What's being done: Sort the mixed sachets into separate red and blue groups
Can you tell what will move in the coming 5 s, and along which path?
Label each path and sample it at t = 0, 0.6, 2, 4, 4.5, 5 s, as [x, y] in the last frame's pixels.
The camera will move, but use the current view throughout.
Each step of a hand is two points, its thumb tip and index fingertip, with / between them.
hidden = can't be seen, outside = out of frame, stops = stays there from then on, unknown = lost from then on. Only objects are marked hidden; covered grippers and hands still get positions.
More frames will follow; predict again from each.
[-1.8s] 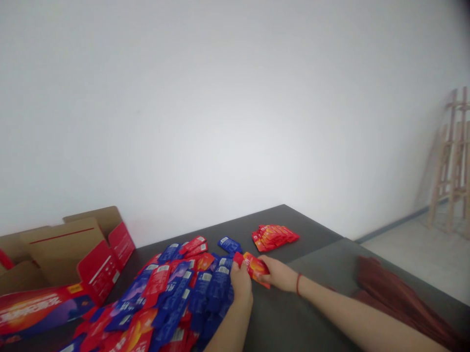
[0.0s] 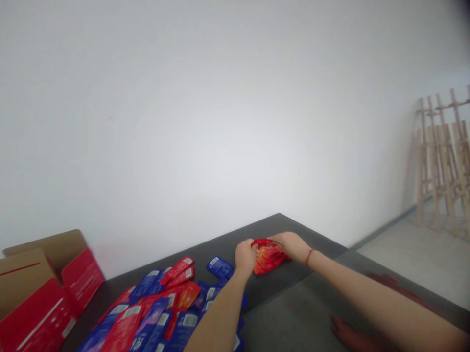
red sachet: [177, 270] [177, 270] [185, 266] [293, 329] [292, 342] [290, 330]
left hand: [255, 246]/[260, 250] [271, 265]/[268, 250] [195, 272]/[188, 268] [276, 331]/[272, 302] [288, 342]/[281, 344] [276, 322]/[270, 336]
right hand: [273, 243]/[268, 245] [275, 243]/[274, 243] [272, 263]/[269, 248] unknown

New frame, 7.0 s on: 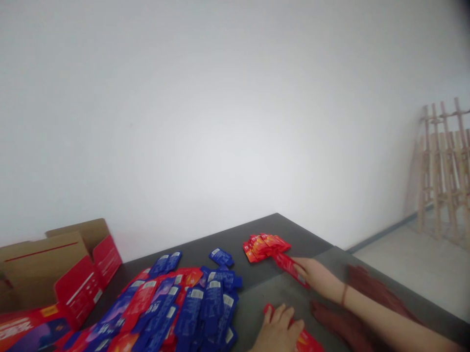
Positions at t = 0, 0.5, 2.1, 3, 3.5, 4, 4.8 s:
red sachet: [291, 268] [266, 240] hidden hidden hidden hidden hidden
red sachet: [300, 334] [276, 304] [278, 234] [273, 229] [271, 227] [266, 225] [265, 226]
stack of red sachets: [265, 247] [265, 247] [265, 247] [264, 242] [258, 237] stops
left hand: [302, 347]/[305, 326] [299, 324]/[299, 325] unknown
right hand: [292, 266]/[283, 267] [268, 241]/[265, 236] [272, 240]/[265, 240] unknown

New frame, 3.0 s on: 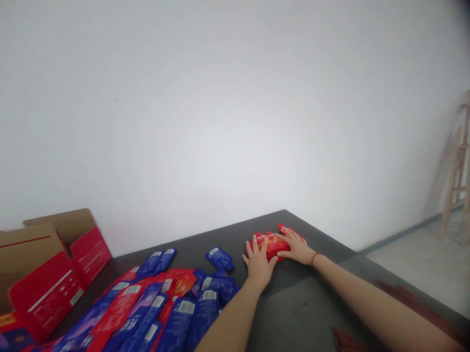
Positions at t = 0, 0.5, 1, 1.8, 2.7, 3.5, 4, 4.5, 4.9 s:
red sachet: [283, 230] [280, 227] [274, 223] [272, 224] [268, 229] hidden hidden hidden hidden
stack of red sachets: [272, 244] [264, 237] [259, 233] [262, 235] [258, 234] [256, 234] [252, 236] [260, 237] [260, 237]
red sachet: hidden hidden hidden hidden hidden hidden hidden [152, 294] [131, 301]
left hand: [275, 257]/[266, 240] [266, 247]/[260, 234] [260, 244]/[255, 230] [260, 245]/[262, 232] [262, 246]/[262, 232] [262, 245]/[259, 232] [246, 260]/[245, 251] [223, 332]/[220, 297] [161, 299]/[148, 296]

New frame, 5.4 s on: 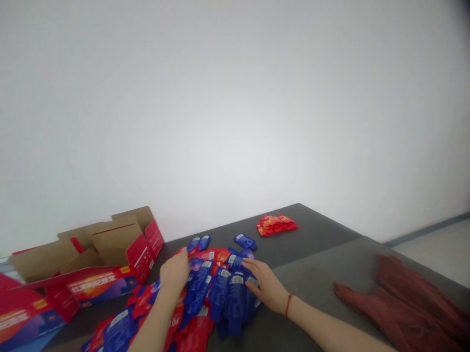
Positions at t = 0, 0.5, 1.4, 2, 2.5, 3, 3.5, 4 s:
red sachet: [182, 252] [292, 298] [301, 301] [309, 265] [285, 209] [280, 218] stops
left hand: [187, 258]/[189, 257] [278, 291]/[279, 288] [294, 309]/[293, 292] [292, 298]/[299, 304] [276, 234]/[271, 221] [276, 237]/[270, 223] [277, 237]/[270, 222] [249, 237]/[251, 226]
right hand: [247, 282]/[241, 263] [291, 277]/[290, 282] [310, 307]/[297, 302] [313, 256]/[309, 265] [288, 211]/[279, 207] [286, 223]/[279, 218] [280, 222]/[278, 219] [282, 221]/[281, 215]

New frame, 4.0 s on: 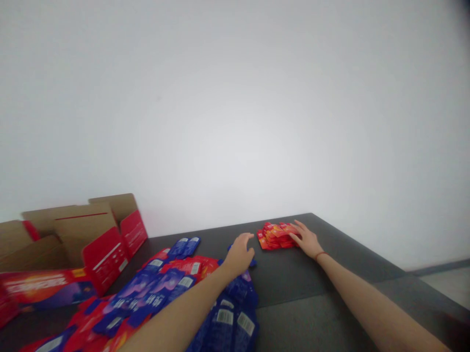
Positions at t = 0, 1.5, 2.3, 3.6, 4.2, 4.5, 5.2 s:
blue sachet: hidden outside outside [336, 297] [376, 330] [350, 307] [366, 326]
left hand: [248, 250]/[252, 235] [266, 348]/outside outside/[287, 351] outside outside outside [243, 351]/[234, 304]
right hand: [292, 234]/[290, 225] [277, 351]/[270, 330] outside [357, 314]/[329, 301] outside/[368, 336] [363, 339]/[335, 309] [290, 330]/[276, 312]

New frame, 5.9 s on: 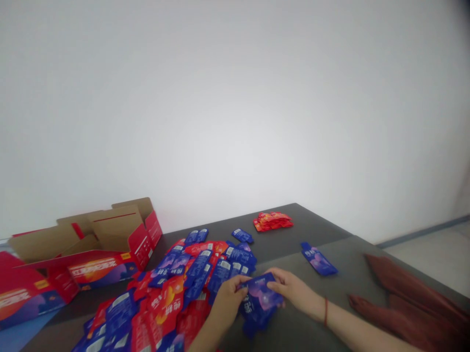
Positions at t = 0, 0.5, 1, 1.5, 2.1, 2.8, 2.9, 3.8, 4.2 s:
blue sachet: [261, 296] [285, 326] [288, 321] [287, 311] [310, 258] [308, 261] stops
blue sachet: [255, 321] [255, 321] [255, 321] [255, 321] [255, 321] [257, 283] [257, 288] [259, 304] [263, 307]
left hand: [246, 293]/[254, 282] outside/[283, 313] [287, 351]/[287, 316] [277, 300]/[279, 318] [264, 303]/[272, 298] [261, 312]/[269, 295] [262, 318]/[263, 289] [264, 310]/[262, 307] [265, 301]/[263, 318]
right hand: [266, 285]/[262, 283] [294, 329]/[275, 303] [301, 332]/[282, 304] [295, 312]/[285, 306] [316, 260]/[303, 252] [320, 284]/[305, 260] [326, 285]/[311, 261] [269, 303]/[272, 310] [270, 292]/[272, 302]

